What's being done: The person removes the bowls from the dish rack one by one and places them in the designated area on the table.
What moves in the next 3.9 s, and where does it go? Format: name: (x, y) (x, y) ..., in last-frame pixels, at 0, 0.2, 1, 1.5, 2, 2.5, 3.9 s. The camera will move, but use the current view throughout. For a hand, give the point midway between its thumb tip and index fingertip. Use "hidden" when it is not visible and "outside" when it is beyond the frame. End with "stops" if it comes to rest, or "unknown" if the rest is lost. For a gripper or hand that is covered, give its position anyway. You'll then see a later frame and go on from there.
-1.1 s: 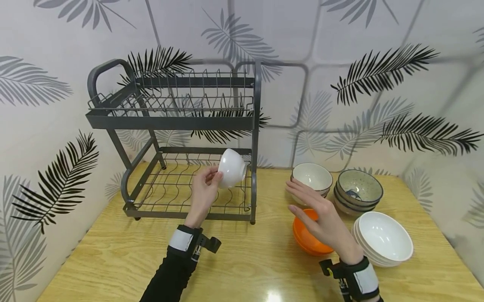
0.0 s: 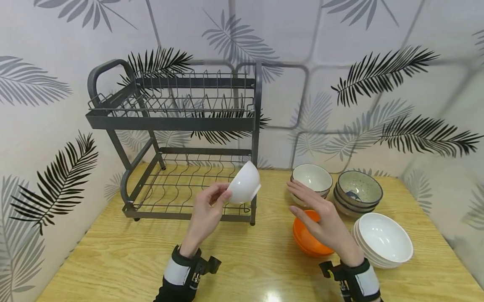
white bowl: (244, 184) (252, 191) (272, 215) (270, 223) (272, 221) (282, 216) (374, 214)
left hand: (236, 187) (243, 192) (259, 211) (259, 217) (260, 213) stops
right hand: (287, 195) (288, 194) (279, 203) (278, 220) (278, 220) (289, 220) (370, 227)

